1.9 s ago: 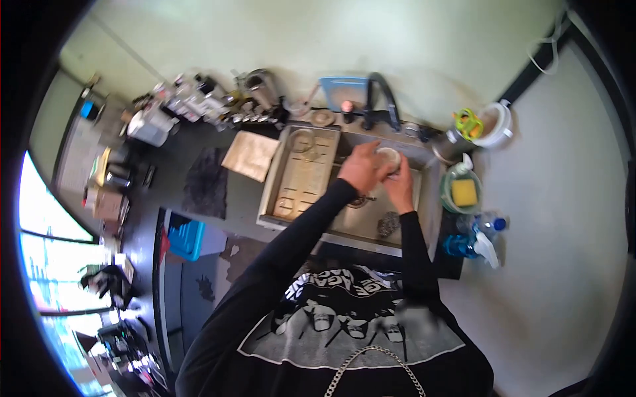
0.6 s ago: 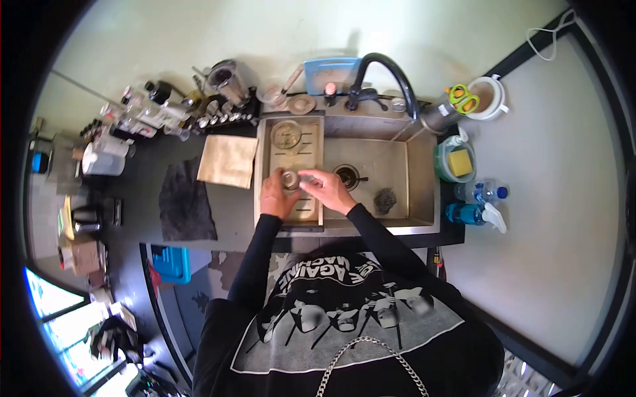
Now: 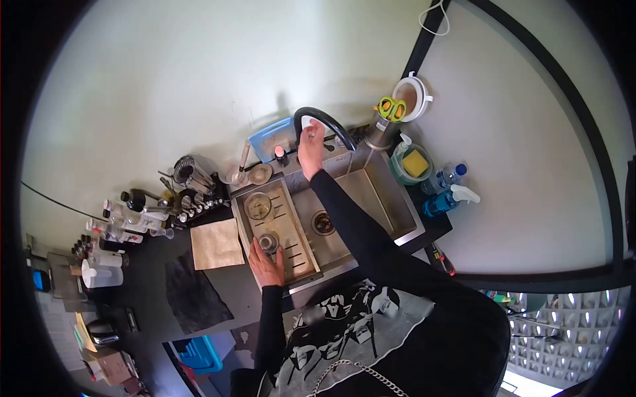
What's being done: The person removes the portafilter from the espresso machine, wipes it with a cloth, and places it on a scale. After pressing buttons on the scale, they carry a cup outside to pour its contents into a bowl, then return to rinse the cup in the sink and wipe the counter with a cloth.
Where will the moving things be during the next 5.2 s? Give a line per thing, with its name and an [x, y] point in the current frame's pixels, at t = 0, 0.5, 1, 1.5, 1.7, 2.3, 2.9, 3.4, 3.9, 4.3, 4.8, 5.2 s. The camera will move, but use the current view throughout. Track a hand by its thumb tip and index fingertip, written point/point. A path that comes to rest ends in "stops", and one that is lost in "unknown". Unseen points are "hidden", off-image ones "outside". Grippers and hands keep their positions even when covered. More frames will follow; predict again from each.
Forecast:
dark grey cloth: [195, 295] [195, 295] [195, 295] [195, 295] [195, 295] [195, 295] [195, 295] [177, 296] [211, 329] [186, 392] outside outside
black faucet handle: [329, 143] [325, 145] [322, 136] [307, 143] stops
left hand: [278, 251]/[254, 238] [280, 277]/[265, 266] [292, 263]/[278, 249] [349, 232]/[346, 219] [374, 218]/[374, 216] [384, 186]/[376, 194] [353, 245]/[351, 232] [190, 299]/[181, 296] [192, 359]/[191, 349] outside outside outside
right hand: [306, 134]/[314, 121] [328, 136]/[332, 136] [317, 125]/[324, 124] [344, 247]/[341, 242] [353, 234]/[343, 228] [366, 203]/[363, 213] [373, 225]/[362, 220] [258, 288]/[253, 286] [209, 323]/[203, 317] [203, 388]/[194, 395] outside outside

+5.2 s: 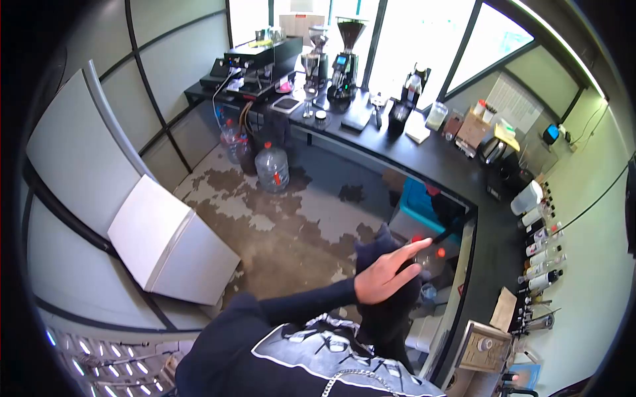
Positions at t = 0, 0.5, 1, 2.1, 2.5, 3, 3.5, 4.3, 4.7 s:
dark grey cloth: [388, 288] [337, 234] [325, 197] [353, 236] [283, 188] [299, 195] [322, 233] [403, 251] [423, 299]
left hand: [415, 267]/[426, 240] [353, 250]/[364, 194] [296, 244]/[372, 190] [347, 222]/[362, 217] [272, 185]/[295, 176] [284, 196]/[299, 172] [310, 203]/[328, 179] [414, 274]/[420, 258] [409, 294]/[404, 279]
right hand: [402, 255]/[390, 232] [323, 191]/[327, 164] [309, 177]/[325, 148] [378, 211]/[367, 189] [272, 202]/[269, 174] [293, 211]/[297, 203] [305, 207]/[316, 199] [432, 260]/[429, 240] [449, 300]/[450, 290]

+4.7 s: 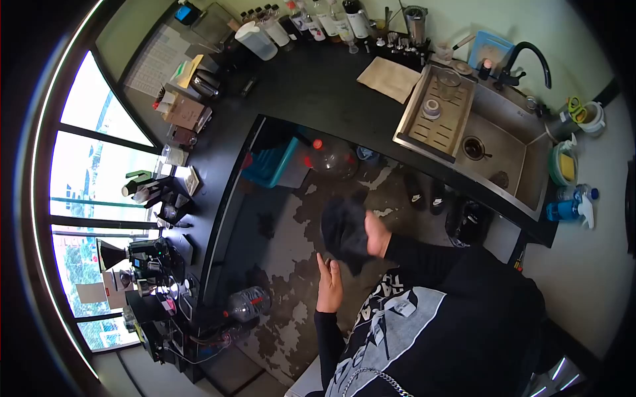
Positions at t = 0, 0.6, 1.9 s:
dark grey cloth: [346, 230] [363, 123] [302, 74]
left hand: [331, 264]/[319, 253] [330, 259]/[332, 252] [255, 193]/[257, 192]
right hand: [347, 205]/[330, 208] [401, 101]/[400, 97] [290, 80]/[301, 66]

